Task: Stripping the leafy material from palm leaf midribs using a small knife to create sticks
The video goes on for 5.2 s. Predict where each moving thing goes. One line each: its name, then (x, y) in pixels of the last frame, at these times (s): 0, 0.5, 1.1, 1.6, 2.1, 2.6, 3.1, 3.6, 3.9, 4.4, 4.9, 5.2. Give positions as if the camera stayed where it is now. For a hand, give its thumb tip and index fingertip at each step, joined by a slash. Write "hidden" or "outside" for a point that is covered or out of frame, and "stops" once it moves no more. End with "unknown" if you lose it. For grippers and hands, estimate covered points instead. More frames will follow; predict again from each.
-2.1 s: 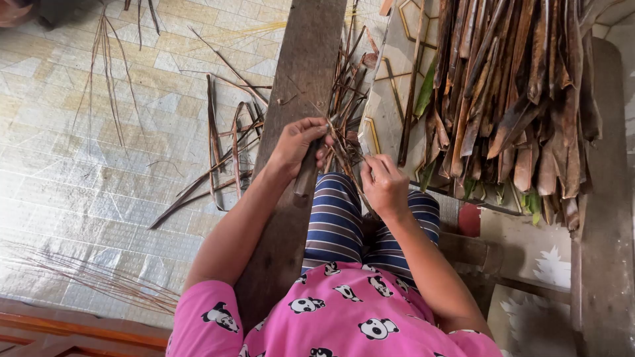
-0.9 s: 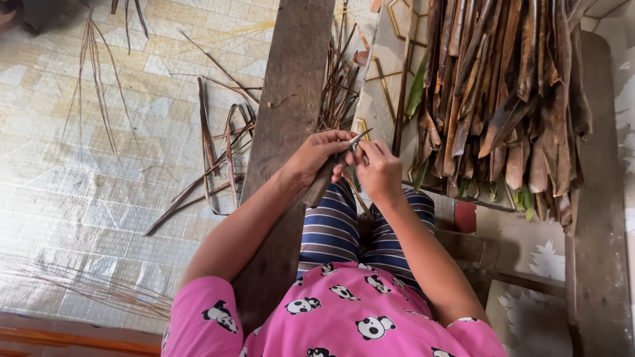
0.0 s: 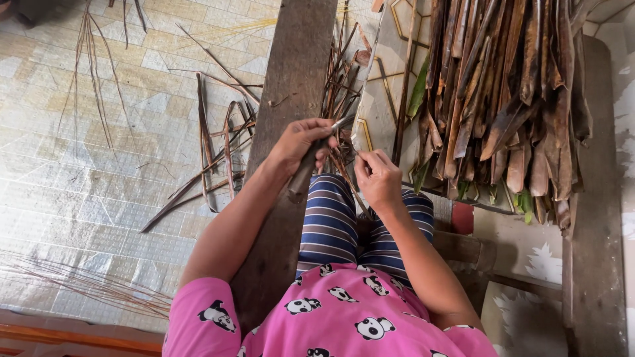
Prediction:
small wooden-handled knife: (316, 150) (299, 148) (327, 166) (319, 157) (304, 149) (288, 137) (324, 161) (313, 153) (320, 158) (293, 141) (317, 163) (328, 170)
thin palm leaf midrib: (350, 145) (355, 160) (357, 150) (351, 144) (354, 158) (361, 166) (348, 137) (351, 145) (357, 152) (356, 157) (361, 154) (359, 152)
left hand: (329, 129)/(330, 125) (311, 117)/(314, 112) (346, 145)/(351, 136) (337, 136)/(341, 129) (321, 123)/(326, 115) (294, 103)/(295, 95) (342, 141)/(348, 132) (332, 133)/(336, 124) (338, 138)/(342, 131) (300, 110)/(303, 102) (336, 140)/(344, 131) (347, 149)/(353, 142)
right hand: (358, 155)/(356, 157) (373, 177)/(371, 175) (366, 153)/(362, 154) (358, 157)/(354, 160) (369, 181)/(367, 186) (385, 192)/(385, 200) (355, 143)/(355, 143) (365, 163)/(363, 163) (370, 172)/(370, 170) (374, 185)/(374, 184) (371, 172)/(369, 171) (363, 166)/(360, 163)

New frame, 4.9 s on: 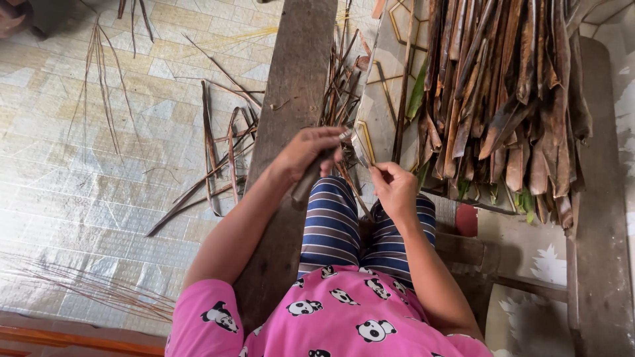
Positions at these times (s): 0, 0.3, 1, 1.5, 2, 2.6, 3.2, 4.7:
small wooden-handled knife: (317, 163) (328, 169) (332, 168) (327, 162) (304, 146) (323, 156) (311, 148) (312, 154)
thin palm leaf midrib: (361, 154) (359, 151) (352, 135) (352, 135) (335, 141) (349, 133) (342, 140) (346, 140)
left hand: (336, 140)/(344, 131) (347, 149)/(352, 142) (351, 148)/(356, 137) (344, 142)/(348, 135) (313, 118)/(315, 111) (337, 136)/(342, 128) (322, 124)/(327, 119) (332, 131)/(337, 125)
right hand: (371, 171)/(369, 171) (363, 166)/(360, 162) (360, 150)/(360, 151) (359, 151)/(360, 154) (354, 167)/(354, 169) (356, 148)/(356, 149) (358, 159)/(357, 161) (357, 167)/(357, 177)

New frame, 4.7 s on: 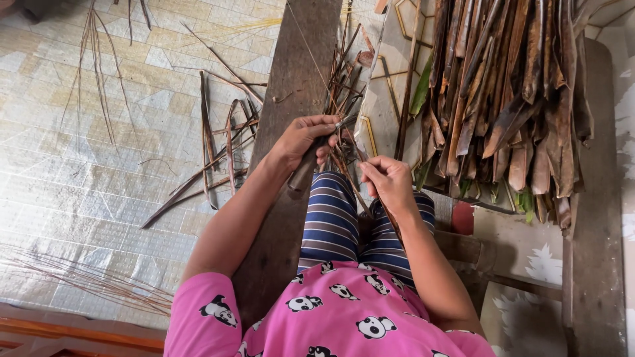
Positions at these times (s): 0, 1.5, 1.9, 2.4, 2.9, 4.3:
small wooden-handled knife: (315, 150) (315, 149) (296, 136) (331, 161) (318, 152) (310, 104)
thin palm leaf midrib: (349, 137) (353, 138) (347, 145) (365, 144) (354, 141) (370, 210)
left hand: (336, 127)/(340, 121) (334, 124)/(339, 118) (302, 102)/(305, 93) (351, 145)/(361, 137) (337, 129)/(344, 121) (336, 78)/(345, 75)
right hand: (361, 164)/(360, 174) (375, 175)/(375, 175) (381, 188)/(379, 190) (369, 156)/(366, 161) (371, 175)/(367, 181) (426, 280)/(423, 286)

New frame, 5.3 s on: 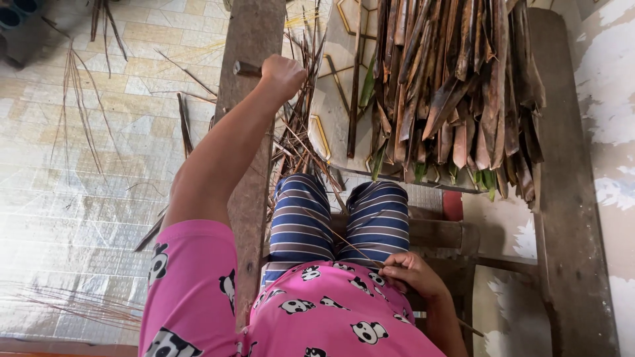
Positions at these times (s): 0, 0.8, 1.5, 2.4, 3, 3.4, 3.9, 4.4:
small wooden-handled knife: (263, 71) (217, 67) (204, 127) (217, 108) (270, 146) (280, 165) (277, 170) (271, 177)
thin palm leaf midrib: (332, 233) (333, 235) (362, 195) (358, 194) (332, 165) (301, 142) (289, 125) (286, 129)
left hand: (283, 80)/(284, 90) (239, 79)/(260, 78) (187, 97)/(199, 98) (187, 93)/(197, 89) (269, 111)/(287, 110) (287, 141)/(298, 128) (287, 145)/(293, 132) (286, 155)/(295, 145)
right hand: (382, 269)/(380, 276) (378, 268)/(375, 274) (373, 228)/(368, 228) (377, 235)/(373, 237) (339, 182)/(335, 184) (308, 159)/(304, 158) (307, 161)/(302, 167) (302, 152)/(299, 156)

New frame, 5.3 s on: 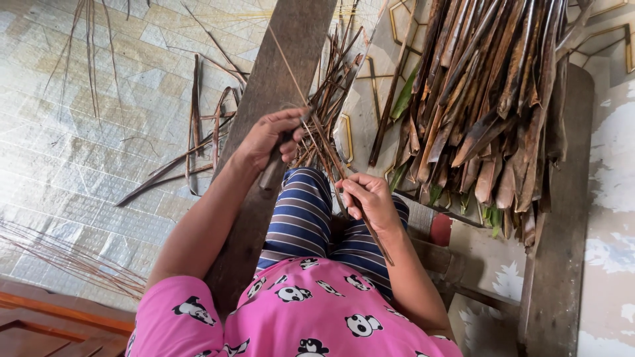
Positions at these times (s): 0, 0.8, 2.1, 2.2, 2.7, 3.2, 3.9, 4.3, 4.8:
small wooden-handled knife: (282, 149) (307, 172) (310, 176) (311, 176) (306, 170) (285, 153) (278, 143) (303, 166) (288, 150)
thin palm leaf midrib: (328, 147) (331, 124) (321, 124) (320, 125) (316, 127) (308, 126) (324, 131) (322, 128) (319, 131)
left hand: (294, 122)/(304, 111) (326, 149)/(332, 140) (332, 152)/(333, 146) (333, 153)/(333, 146) (328, 148)/(325, 146) (302, 126)/(300, 126) (283, 110)/(284, 100) (323, 145)/(326, 137) (300, 123)/(305, 117)
right hand: (344, 182)/(338, 186) (341, 152)/(341, 150) (332, 159)/(336, 158) (334, 159)/(336, 159) (333, 157)/(332, 157) (330, 164)/(330, 164) (335, 155)/(335, 155) (333, 151)/(335, 147) (338, 162)/(337, 158)

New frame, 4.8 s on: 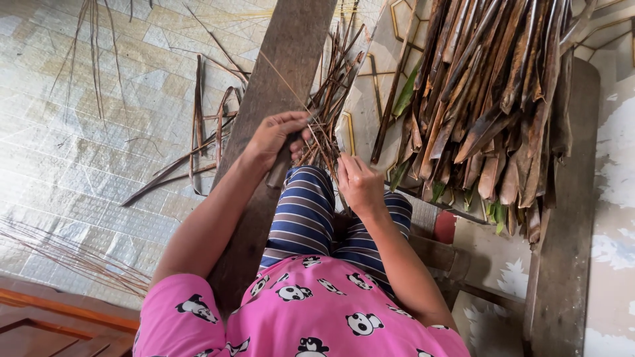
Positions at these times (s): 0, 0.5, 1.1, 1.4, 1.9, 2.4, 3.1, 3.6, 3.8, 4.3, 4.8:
small wooden-handled knife: (291, 149) (283, 144) (304, 166) (292, 153) (280, 145) (300, 163) (294, 162) (298, 159) (292, 156) (304, 166) (307, 169)
thin palm leaf midrib: (320, 129) (324, 134) (328, 130) (325, 138) (329, 133) (325, 125) (330, 129) (326, 132) (328, 139) (334, 132) (331, 138)
left hand: (302, 122)/(307, 116) (290, 111)/(294, 101) (325, 143)/(330, 136) (310, 128)/(313, 121) (292, 110)/(298, 99) (322, 143)/(330, 137) (315, 139)/(324, 129) (321, 139)/(322, 135) (311, 130)/(314, 126) (324, 140)/(332, 133) (329, 146)/(331, 141)
right hand: (340, 160)/(340, 156) (341, 163)/(337, 164) (339, 151)/(334, 152) (339, 161)/(334, 162) (346, 167)/(339, 169) (340, 154)/(335, 161) (347, 160)/(341, 164) (338, 162)/(335, 167) (341, 168)/(336, 172) (346, 155)/(348, 148) (343, 156)/(345, 148)

